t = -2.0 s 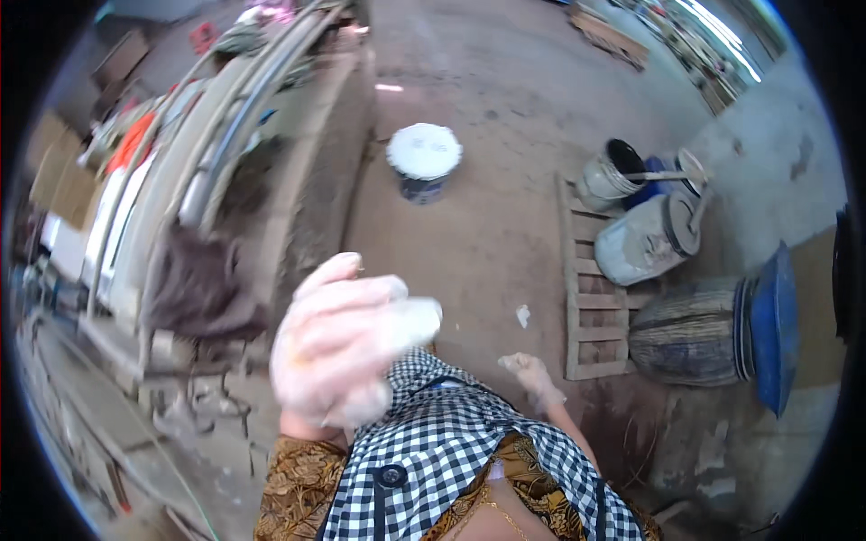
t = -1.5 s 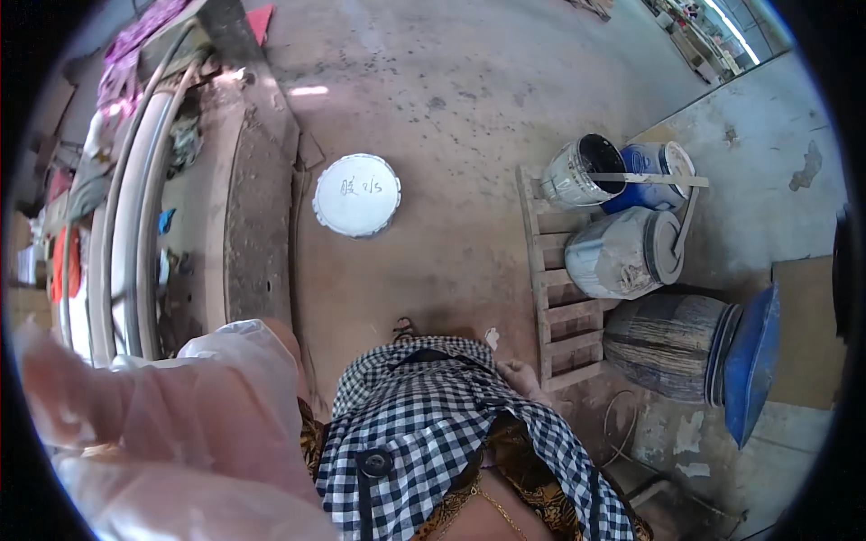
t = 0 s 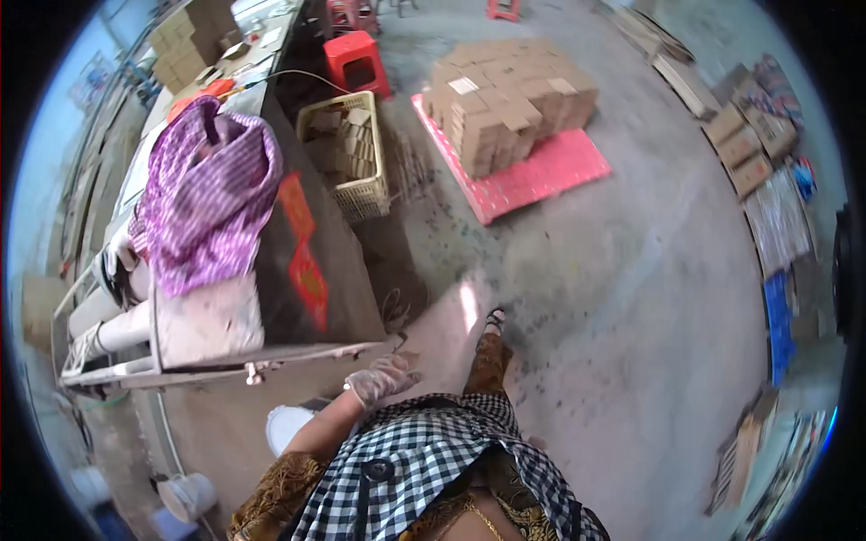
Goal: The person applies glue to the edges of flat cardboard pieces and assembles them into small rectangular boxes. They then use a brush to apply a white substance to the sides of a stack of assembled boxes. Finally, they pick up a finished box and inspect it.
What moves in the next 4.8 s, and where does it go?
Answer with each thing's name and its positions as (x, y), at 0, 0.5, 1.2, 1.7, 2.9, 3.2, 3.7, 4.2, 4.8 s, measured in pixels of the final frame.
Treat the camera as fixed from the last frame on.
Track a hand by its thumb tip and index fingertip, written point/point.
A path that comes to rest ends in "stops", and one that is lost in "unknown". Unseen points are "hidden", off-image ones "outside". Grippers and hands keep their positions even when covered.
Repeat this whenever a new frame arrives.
brown cardboard rectangle: hidden hidden (273, 59) (273, 59) (273, 59) (276, 54) (267, 28) (288, 21) (270, 42)
left hand: (415, 379)/(408, 366) (444, 229)/(433, 221) (373, 106)/(362, 107) (361, 52)/(347, 57) (288, 62)/(263, 67) (276, 58)/(271, 59) (269, 31)/(266, 30) (287, 22)/(283, 20) (275, 58)/(269, 57)
right hand: (523, 444)/(527, 445) (574, 200)/(563, 210) (472, 84)/(472, 95) (408, 31)/(410, 37) (303, 23)/(303, 24) (298, 29)/(298, 29) (300, 24)/(297, 25) (292, 27)/(284, 25) (275, 41)/(270, 41)

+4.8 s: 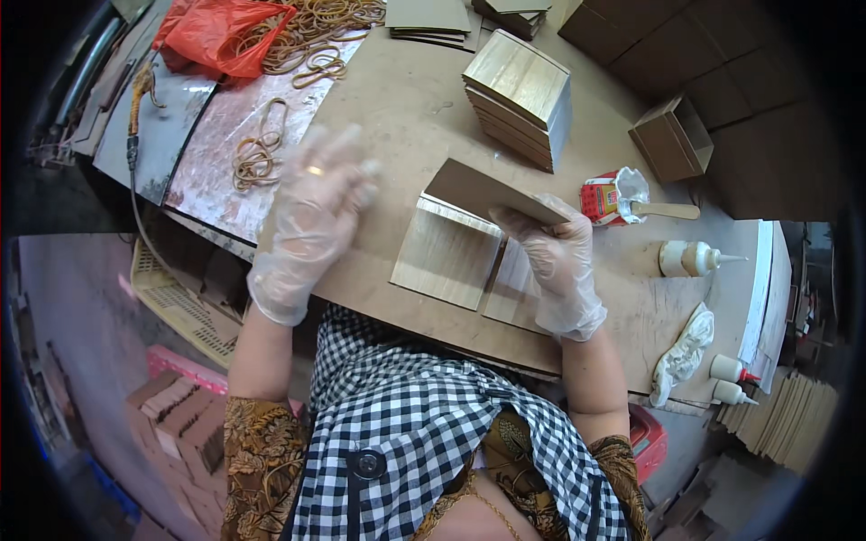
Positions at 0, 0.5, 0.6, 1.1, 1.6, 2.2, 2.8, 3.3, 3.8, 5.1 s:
grooved wood-grain panel: (516, 288) (516, 288) (516, 288) (516, 288) (516, 288) (516, 288) (516, 288) (516, 288) (516, 288) (544, 341)
left hand: (360, 189)/(364, 167) (332, 183)/(332, 149) (338, 184)/(342, 152) (349, 192)/(353, 160) (352, 193)/(358, 161) (360, 195)/(362, 163) (428, 307)/(447, 285) (456, 346)/(477, 329) (466, 165)/(516, 115) (468, 197)/(493, 166)
right hand: (498, 222)/(500, 196) (486, 224)/(487, 197) (486, 224)/(487, 197) (484, 225)/(485, 196) (484, 221)/(488, 199) (491, 222)/(489, 202) (485, 205)/(487, 195) (521, 240)/(542, 155) (509, 241)/(522, 162) (527, 394)/(594, 247)

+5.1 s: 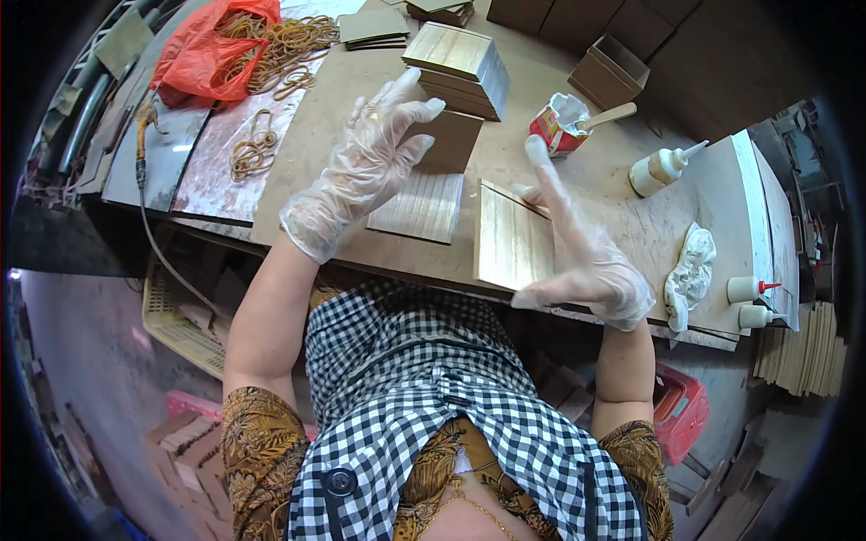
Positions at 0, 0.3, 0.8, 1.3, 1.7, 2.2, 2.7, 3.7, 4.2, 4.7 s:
grooved wood-grain panel: (514, 238) (470, 201) (406, 179) (404, 173) (403, 176) (404, 170) (401, 169) (398, 168) (396, 167) (340, 142)
left hand: (421, 142)/(433, 109) (428, 179)/(435, 122) (370, 242)/(441, 130) (371, 271)/(429, 119) (390, 261)/(428, 118) (401, 255)/(423, 108) (394, 244)/(409, 107) (394, 236)/(399, 125) (404, 246)/(417, 96) (334, 189)/(353, 88)
right hand: (515, 301)/(539, 150) (471, 289)/(527, 111) (390, 255)/(488, 118) (372, 247)/(469, 121) (363, 241)/(465, 115) (378, 229)/(443, 120) (431, 245)/(427, 205) (544, 211)/(437, 95) (461, 159)/(460, 131) (477, 155)/(471, 139)

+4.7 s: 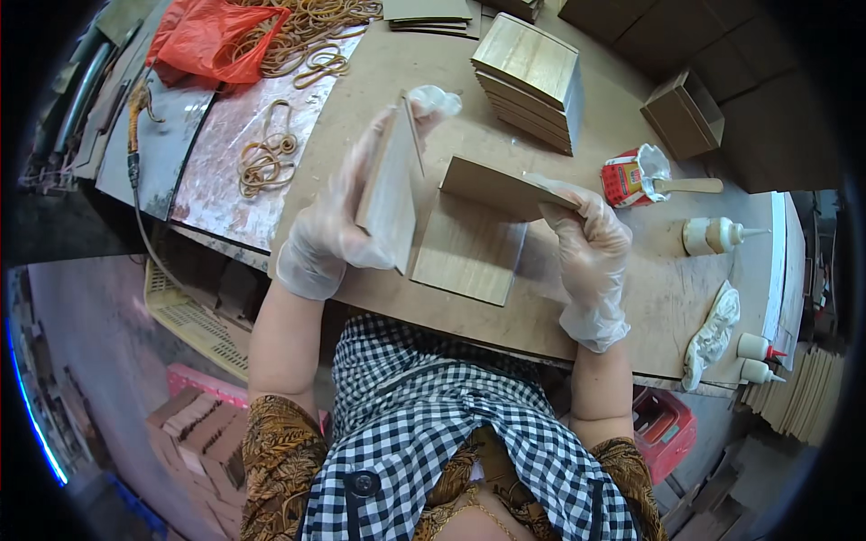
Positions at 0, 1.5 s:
grooved wood-grain panel: (391, 185) (422, 220)
left hand: (388, 268)/(407, 97) (398, 329)/(438, 147)
right hand: (548, 206)/(547, 187) (554, 233)/(536, 199)

